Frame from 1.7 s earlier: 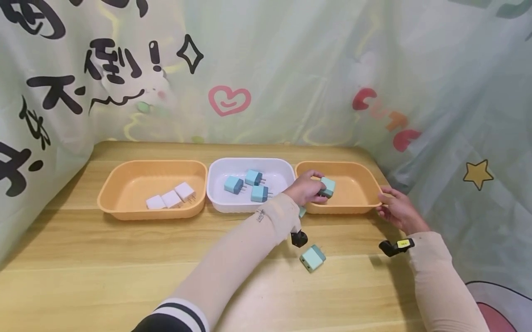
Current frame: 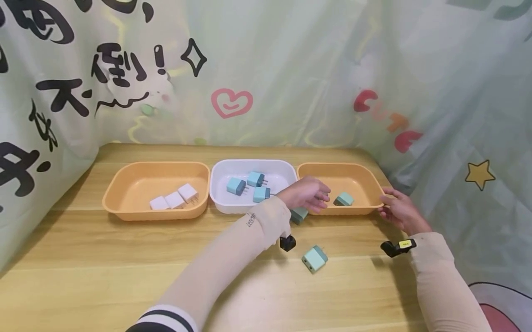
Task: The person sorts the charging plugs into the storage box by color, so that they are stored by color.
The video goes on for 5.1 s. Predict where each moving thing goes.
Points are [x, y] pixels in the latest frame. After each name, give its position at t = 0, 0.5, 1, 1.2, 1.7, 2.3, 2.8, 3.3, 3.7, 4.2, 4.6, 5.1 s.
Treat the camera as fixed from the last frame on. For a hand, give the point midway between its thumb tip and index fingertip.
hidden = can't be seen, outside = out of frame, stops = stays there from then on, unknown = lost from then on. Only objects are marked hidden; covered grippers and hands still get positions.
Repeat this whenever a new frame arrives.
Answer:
green charging plug: [314, 259] [314, 259] [314, 259] [314, 259] [317, 260] [319, 257] [323, 247] [331, 230] [330, 214] [332, 195] [330, 184] [325, 180]
left hand: [336, 192] [332, 224] [324, 246] [324, 251] [325, 262] [325, 261] [334, 243] [342, 226] [342, 207] [339, 187] [332, 173] [320, 171]

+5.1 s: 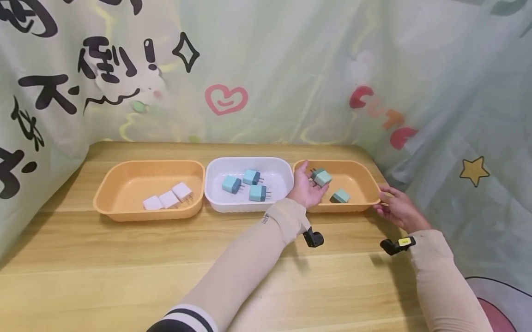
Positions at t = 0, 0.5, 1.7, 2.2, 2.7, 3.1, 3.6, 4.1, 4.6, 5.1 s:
green charging plug: [293, 214] [293, 214] [293, 214] [293, 214] [293, 214] [300, 222] [295, 232] [300, 233] [310, 218] [323, 195]
left hand: [316, 168] [316, 169] [320, 187] [315, 200] [310, 223] [305, 233] [302, 232] [309, 226] [318, 217] [329, 191]

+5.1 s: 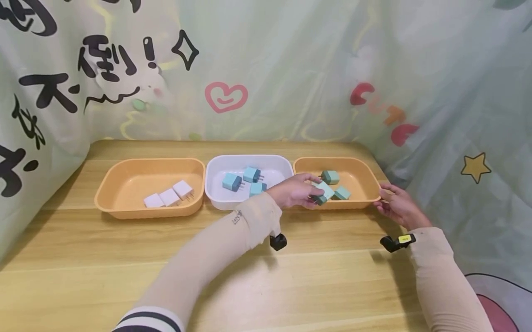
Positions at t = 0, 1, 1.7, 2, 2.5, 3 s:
green charging plug: [323, 193] [335, 180] stops
left hand: [329, 188] [323, 162] [321, 162] [316, 163] [294, 163] unknown

